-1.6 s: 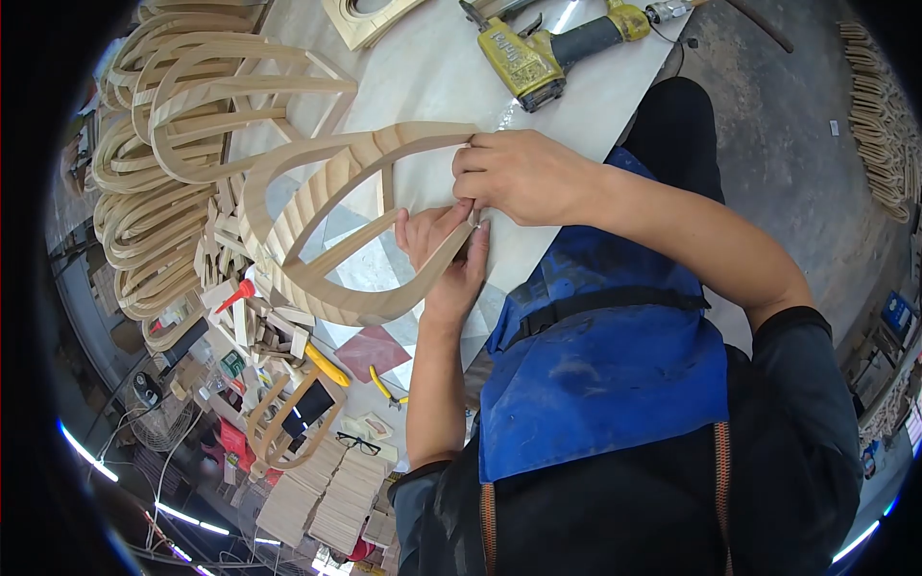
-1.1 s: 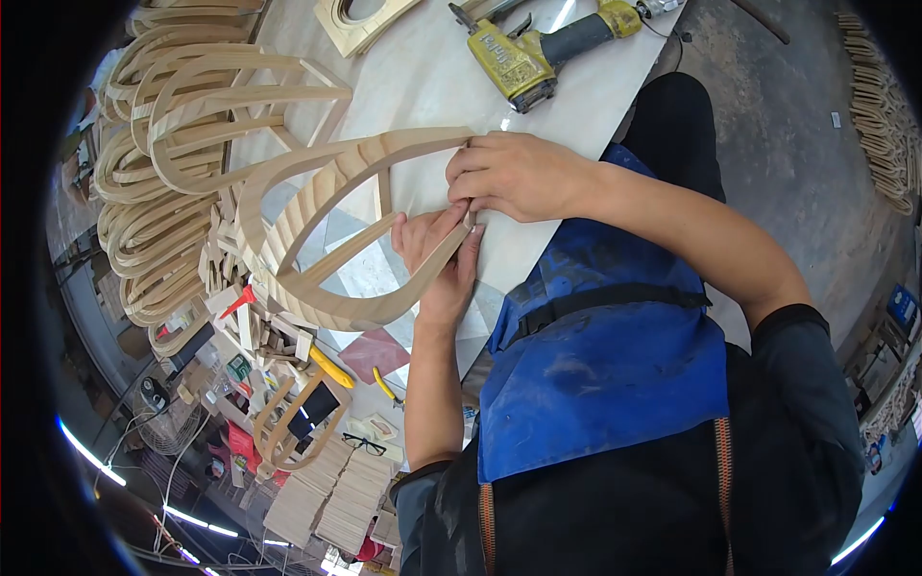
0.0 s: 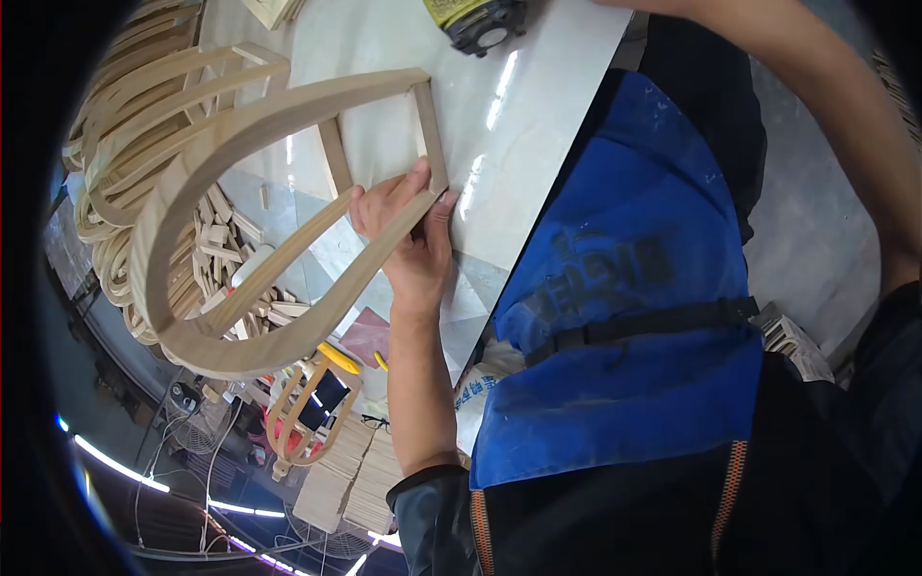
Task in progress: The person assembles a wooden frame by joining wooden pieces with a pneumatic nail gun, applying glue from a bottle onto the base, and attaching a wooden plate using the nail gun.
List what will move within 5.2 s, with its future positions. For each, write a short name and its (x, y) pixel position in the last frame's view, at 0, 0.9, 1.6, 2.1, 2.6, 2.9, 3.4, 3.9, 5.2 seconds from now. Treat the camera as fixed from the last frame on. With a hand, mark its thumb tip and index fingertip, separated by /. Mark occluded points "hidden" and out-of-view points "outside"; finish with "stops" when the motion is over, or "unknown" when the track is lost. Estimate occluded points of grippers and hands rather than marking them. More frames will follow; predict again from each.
arched wooden lantern frame: (291, 225) (298, 241) (290, 239) (285, 230) (281, 220) (279, 222) (275, 224) (274, 215) (290, 204)
yellow pneumatic nail gun: (506, 30) (556, 173) (549, 175) (552, 170) (554, 173) (550, 175) (552, 177) (551, 171) (572, 67)

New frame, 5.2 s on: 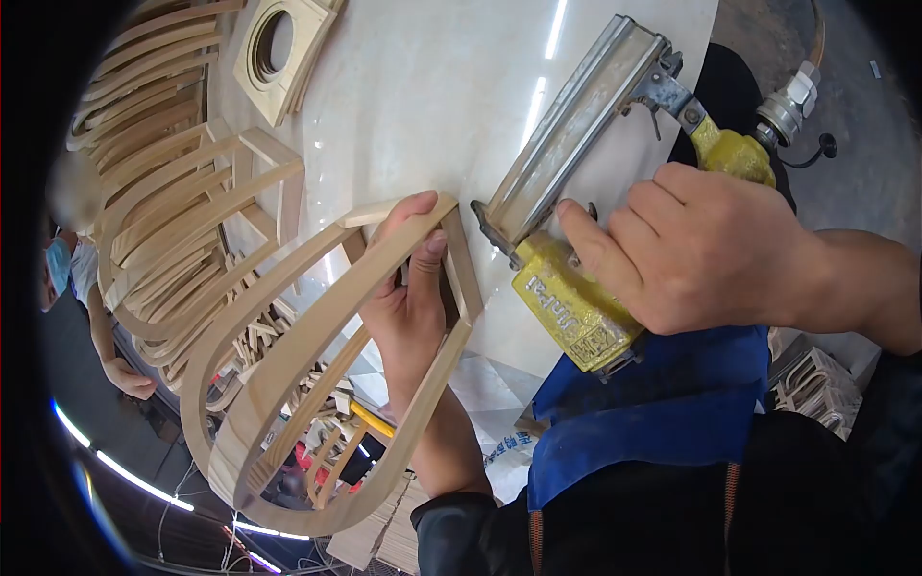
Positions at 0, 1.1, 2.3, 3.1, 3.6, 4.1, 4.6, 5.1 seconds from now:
arched wooden lantern frame: (331, 360) (332, 359) (339, 372) (415, 217) (358, 295) (326, 339) (325, 367) (324, 367)
yellow pneumatic nail gun: (612, 209) (598, 201) (587, 197) (584, 201) (588, 193) (592, 193) (585, 189) (580, 189)
left hand: (437, 234)/(431, 201) (437, 232)/(430, 202) (443, 245)/(442, 214) (454, 230)/(454, 221) (437, 252)/(437, 232) (435, 240)/(433, 214) (438, 235)/(434, 207) (441, 234)/(435, 204)
right hand: (612, 224)/(590, 201) (600, 217)/(576, 198) (594, 199)/(558, 181) (589, 232)/(530, 215) (603, 228)/(554, 204) (609, 218)/(574, 205) (599, 207)/(580, 193) (597, 203)/(593, 191)

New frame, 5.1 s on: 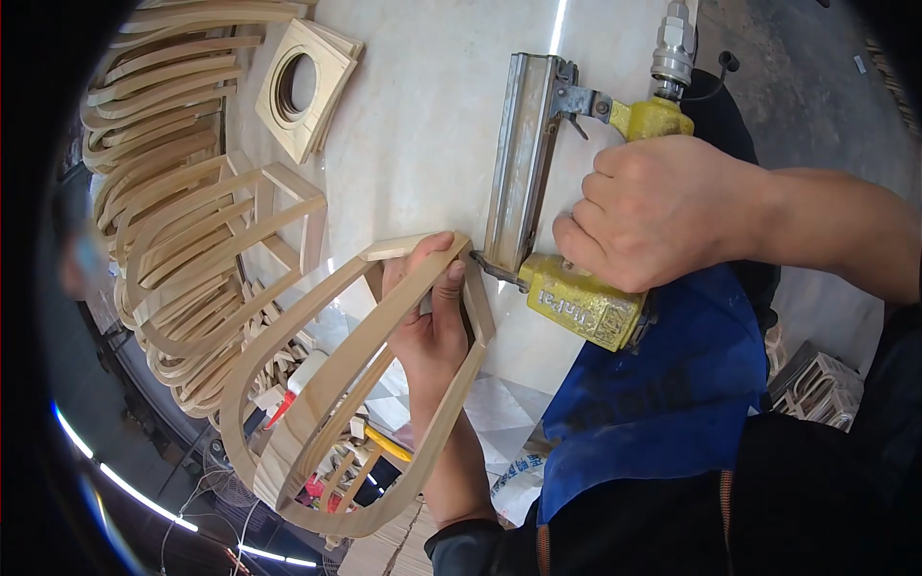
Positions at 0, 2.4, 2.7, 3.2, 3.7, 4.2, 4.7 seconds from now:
arched wooden lantern frame: (353, 382) (400, 291) (398, 299) (362, 382) (370, 373) (386, 351) (373, 360)
yellow pneumatic nail gun: (576, 216) (519, 80) stops
dark-handled hammer: hidden hidden hidden (91, 405) (93, 365) hidden hidden
left hand: (457, 261)/(451, 235) (464, 288)/(454, 261) (458, 295)/(458, 266) (439, 350)/(440, 311) (449, 326)/(443, 302) (461, 290)/(461, 284) (437, 330)/(438, 317)

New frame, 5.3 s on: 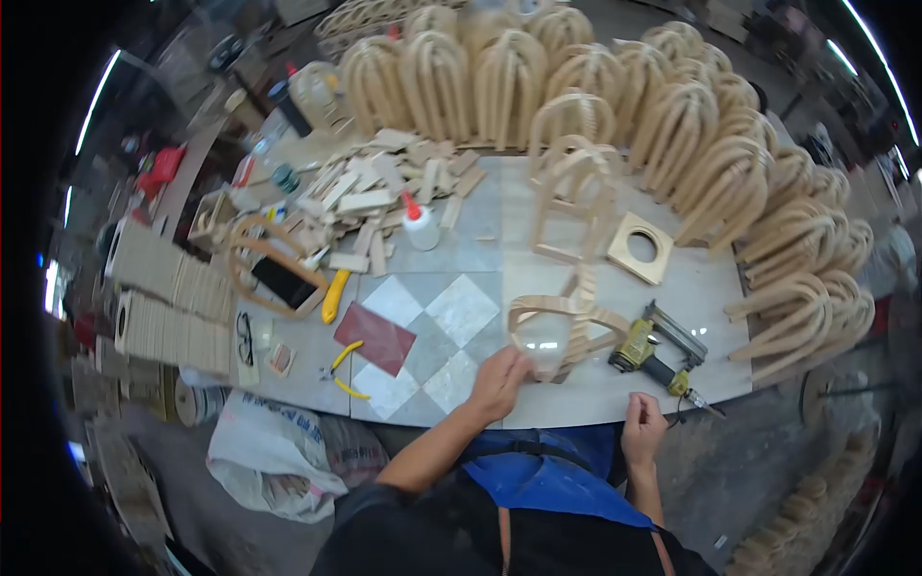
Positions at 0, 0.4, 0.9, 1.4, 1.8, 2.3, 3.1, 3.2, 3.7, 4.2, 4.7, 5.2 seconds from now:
arched wooden lantern frame: (566, 328) (568, 325) (568, 325) (568, 325) (568, 325) (568, 325) (606, 343) (639, 357) (589, 335) (569, 322) (592, 337) (602, 344)
white glue bottle with red nozzle: (419, 226) (419, 226) (419, 221) (422, 287) (603, 461) (673, 458) (684, 452) (691, 447) (720, 428) (734, 395) (703, 363) (703, 370)
left hand: (526, 364)/(532, 375) (454, 301)/(441, 283) (439, 227)/(409, 208) (444, 292)/(406, 267) (609, 465)/(635, 419) (652, 501)/(695, 453) (593, 382)/(602, 368) (591, 361)/(593, 346) (550, 387)/(543, 347) (561, 394)/(531, 291) (565, 401)/(545, 302) (569, 407)/(556, 309)
right hand: (635, 401)/(632, 399) (618, 398)/(618, 397) (614, 403)/(613, 403) (613, 415)/(612, 419) (645, 463)/(608, 465) (694, 446)/(662, 428) (707, 459)/(689, 436) (717, 455)/(698, 430) (739, 443)/(720, 396) (751, 421)/(735, 360) (721, 380)/(719, 331) (703, 393)/(715, 327)

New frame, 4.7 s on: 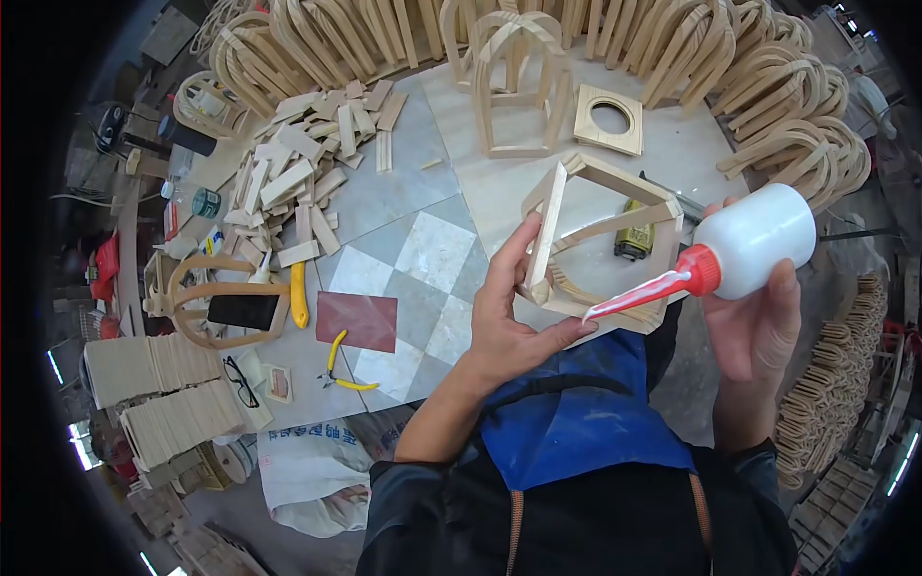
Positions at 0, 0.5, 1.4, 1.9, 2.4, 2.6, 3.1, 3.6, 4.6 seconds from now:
arched wooden lantern frame: (602, 242) (617, 247) (626, 254) (631, 256) (633, 255) (631, 255) (631, 256) (633, 258) (640, 262)
white glue bottle with red nozzle: (746, 242) (753, 253) (756, 266) (777, 276) (769, 312) (764, 307) (759, 305) (762, 299) (782, 230)
left hand: (591, 327)/(526, 214) (598, 333)/(543, 218) (605, 344)/(560, 225) (613, 348)/(576, 237) (611, 347)/(573, 233) (609, 348)/(568, 226) (610, 348)/(577, 236) stops
right hand: (782, 265)/(749, 198) (771, 288)/(747, 194) (761, 320)/(736, 210) (776, 334)/(752, 205) (712, 388)/(754, 239) (695, 385)/(749, 246) (689, 376)/(745, 242) (691, 376)/(749, 239) (740, 261)/(775, 192)

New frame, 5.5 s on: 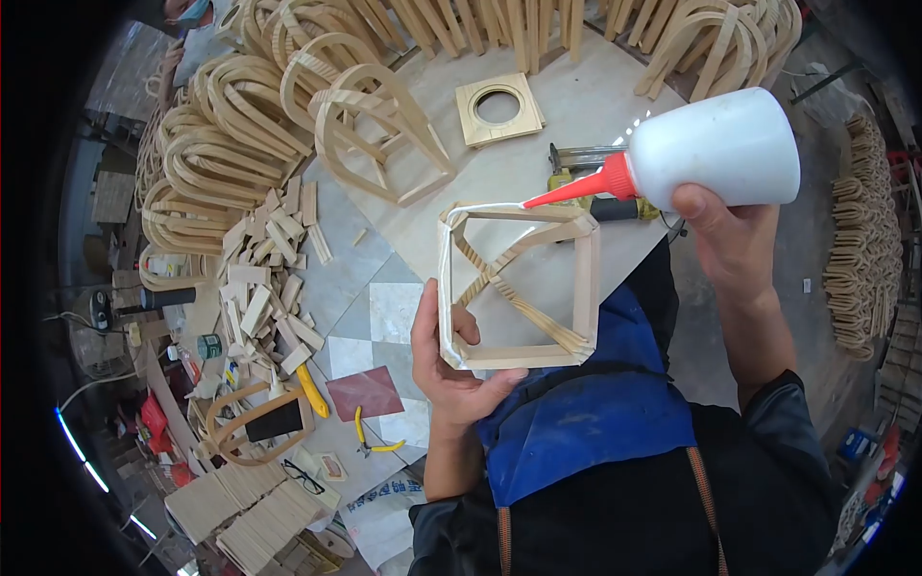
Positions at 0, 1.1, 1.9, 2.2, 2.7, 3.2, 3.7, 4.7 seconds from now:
arched wooden lantern frame: (519, 285) (495, 276) (492, 272) (492, 272) (509, 274) (535, 276) (431, 299) (451, 303)
white glue bottle with red nozzle: (709, 153) (741, 183) (746, 265) (746, 288) (720, 302) (685, 306) (645, 155) (607, 95)
left hand: (527, 366)/(425, 279) (503, 350)/(400, 276) (511, 355)/(395, 276) (510, 355)/(395, 275) (531, 357)/(412, 275) (556, 358)/(443, 276) (459, 384)/(360, 323) (477, 377)/(371, 321)
right hand: (666, 197)/(689, 129) (699, 225)/(722, 160) (701, 329)/(730, 207) (690, 369)/(729, 226) (657, 374)/(704, 239) (616, 406)/(648, 260) (668, 136)/(630, 141) (508, 133)/(503, 116)

